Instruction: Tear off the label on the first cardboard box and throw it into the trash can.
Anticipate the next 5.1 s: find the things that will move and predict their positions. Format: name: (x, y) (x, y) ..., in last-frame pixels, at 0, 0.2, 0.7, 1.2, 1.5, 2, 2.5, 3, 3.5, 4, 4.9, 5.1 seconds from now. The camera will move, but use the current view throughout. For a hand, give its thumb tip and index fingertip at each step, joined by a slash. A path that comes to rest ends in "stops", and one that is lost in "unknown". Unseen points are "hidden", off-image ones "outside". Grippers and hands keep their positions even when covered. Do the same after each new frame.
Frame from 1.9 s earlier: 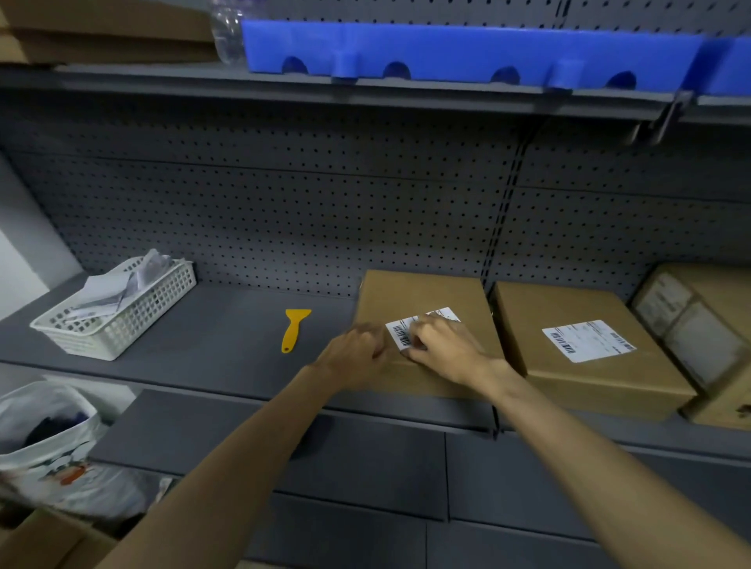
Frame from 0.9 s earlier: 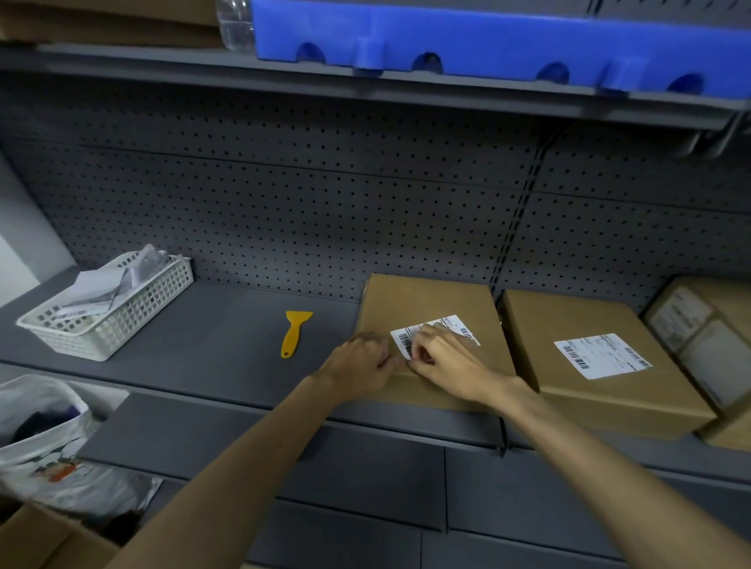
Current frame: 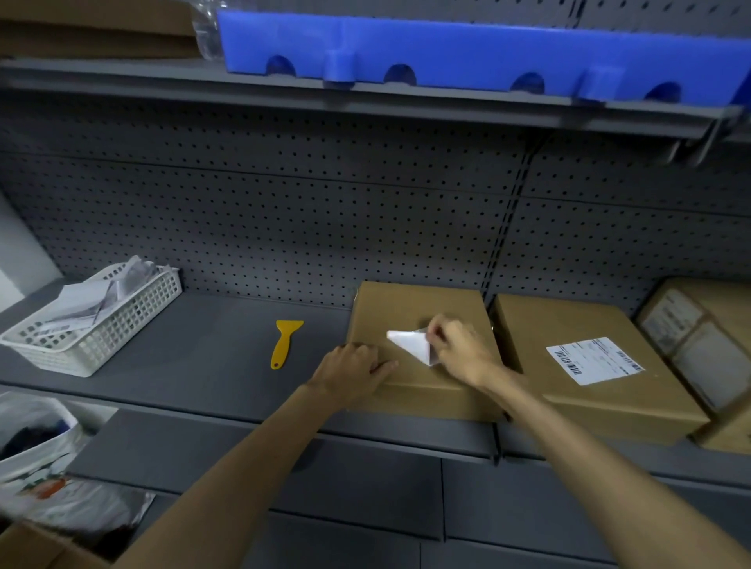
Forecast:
white barcode shipping label: (417, 345) (414, 343) (430, 327) (497, 275) (447, 312) (438, 341) (437, 352) (411, 341) (383, 343) hidden hidden hidden
left hand: (395, 361)/(367, 371) (396, 362)/(367, 371) (397, 363)/(368, 373) (397, 361)/(368, 373) (404, 334)/(387, 340) (432, 355)/(446, 308) (435, 359)/(447, 325) (412, 359)/(413, 311) (384, 345)/(377, 350) (391, 343)/(380, 362) (391, 348)/(384, 354) (393, 349)/(386, 354)
right hand: (431, 334)/(429, 342) (428, 333)/(424, 344) (441, 312)/(440, 323) (517, 263)/(511, 271) (473, 312)/(467, 312) (455, 348)/(455, 344) (445, 354)/(442, 354) (457, 346)/(444, 335) (462, 336)/(462, 340) (448, 343)/(449, 348) (439, 347)/(448, 350) (445, 344)/(453, 345)

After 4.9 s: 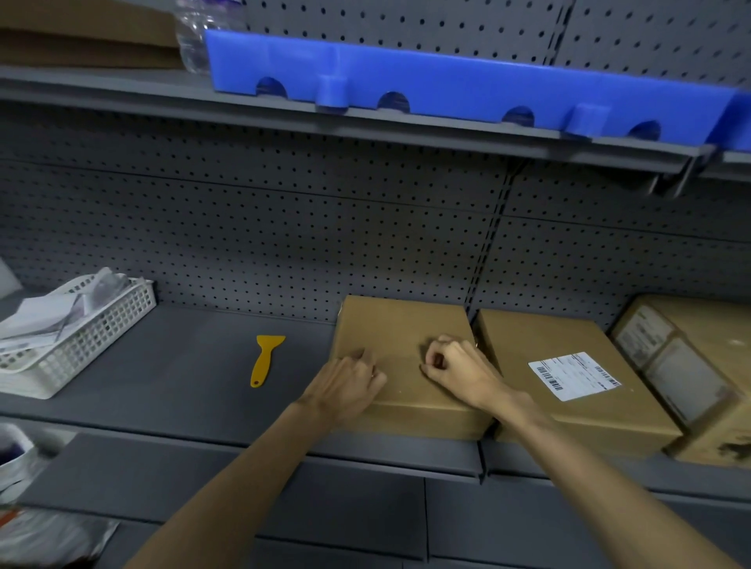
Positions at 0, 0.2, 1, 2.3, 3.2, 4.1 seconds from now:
right hand: (424, 364)/(433, 367) (430, 361)/(438, 362) (438, 358)/(442, 361) (422, 367)/(424, 370) (429, 362)/(432, 366) (461, 353)/(457, 354)

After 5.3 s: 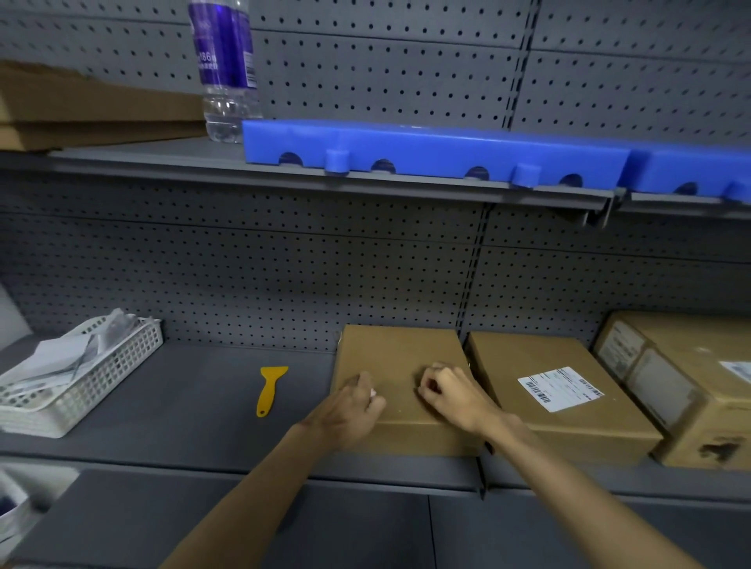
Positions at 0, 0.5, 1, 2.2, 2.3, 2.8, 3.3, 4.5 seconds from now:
white barcode shipping label: (372, 394) (417, 359) (624, 363) outside outside outside outside hidden
left hand: (379, 395)/(369, 400) (413, 358)/(414, 356) (635, 359)/(609, 366) outside outside outside outside outside
right hand: (420, 385)/(424, 391) (474, 372)/(474, 374) (713, 390)/(716, 401) outside outside outside outside outside

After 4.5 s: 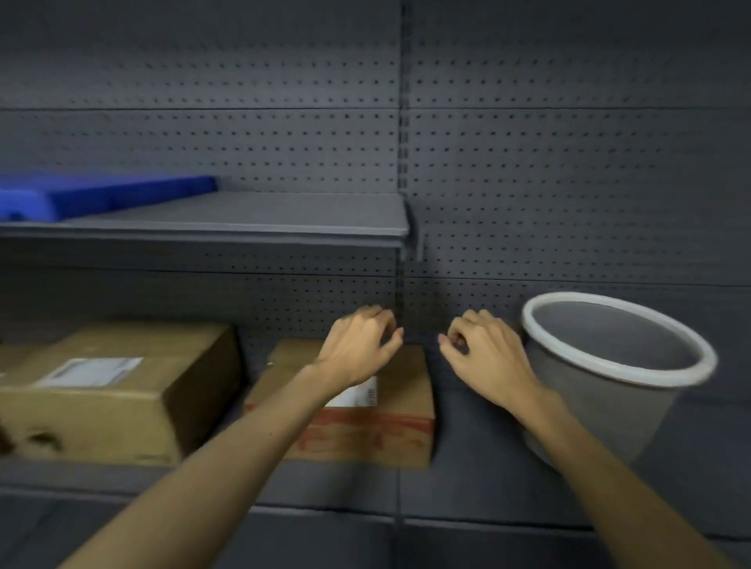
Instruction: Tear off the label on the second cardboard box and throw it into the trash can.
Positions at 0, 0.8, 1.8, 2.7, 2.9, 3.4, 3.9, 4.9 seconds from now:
left hand: (402, 325)/(388, 331) outside outside outside outside outside outside outside
right hand: (441, 338)/(461, 350) outside outside outside outside outside outside outside

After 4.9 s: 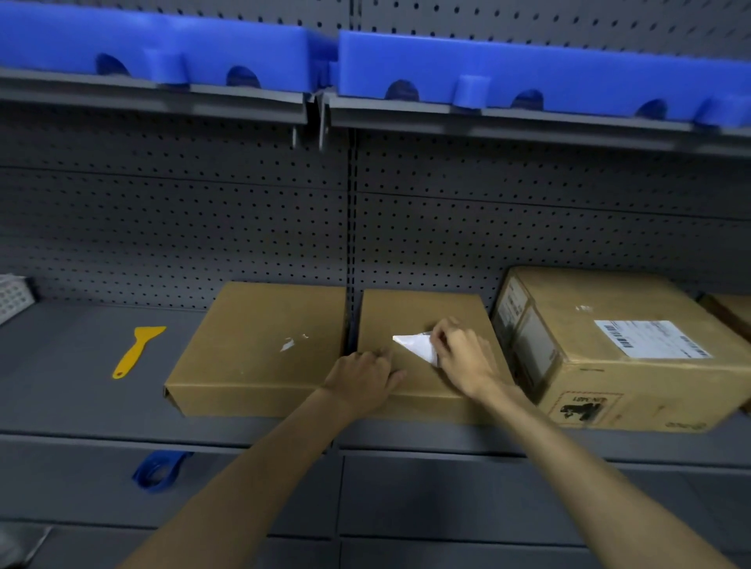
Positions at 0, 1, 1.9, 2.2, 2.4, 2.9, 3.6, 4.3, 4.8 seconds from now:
white barcode shipping label: (419, 346) (423, 340) (462, 314) (497, 275) (459, 309) (431, 316) (429, 311) (426, 320) (389, 314)
left hand: (402, 368)/(381, 352) (405, 363)/(379, 357) (406, 364)/(380, 363) (407, 362)/(381, 364) (403, 362)/(379, 375) (421, 340)/(434, 345) (430, 307)/(426, 272) (442, 318)/(450, 316) (402, 308)/(392, 334)
right hand: (439, 334)/(438, 340) (427, 343)/(428, 347) (481, 306)/(477, 310) (514, 275)/(508, 287) (476, 298)/(471, 303) (453, 317)/(447, 321) (458, 324)/(450, 327) (437, 323)/(420, 328) (461, 335)/(447, 340)

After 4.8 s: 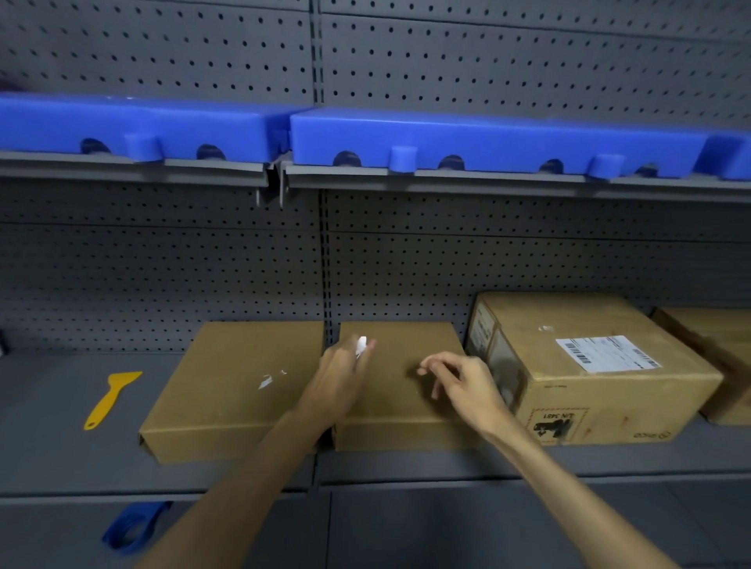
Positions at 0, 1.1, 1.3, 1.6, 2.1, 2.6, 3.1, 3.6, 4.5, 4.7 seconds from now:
white barcode shipping label: (361, 346) (370, 378) (376, 390) (376, 387) (373, 385) (369, 381) (368, 377) (363, 362) (601, 341) outside
left hand: (374, 340)/(365, 365) (382, 374)/(370, 391) (378, 369)/(376, 384) (376, 372)/(384, 388) (380, 380)/(370, 398) (373, 375)/(373, 395) (366, 372)/(378, 378) (369, 366)/(367, 367) (632, 358)/(611, 355) outside/(731, 370)
right hand: (431, 361)/(419, 368) (421, 381)/(421, 386) (432, 369)/(432, 371) (433, 369)/(432, 373) (394, 391)/(393, 395) (436, 382)/(435, 381) (413, 363)/(413, 361) (401, 384)/(402, 386) (713, 356)/(707, 365) outside

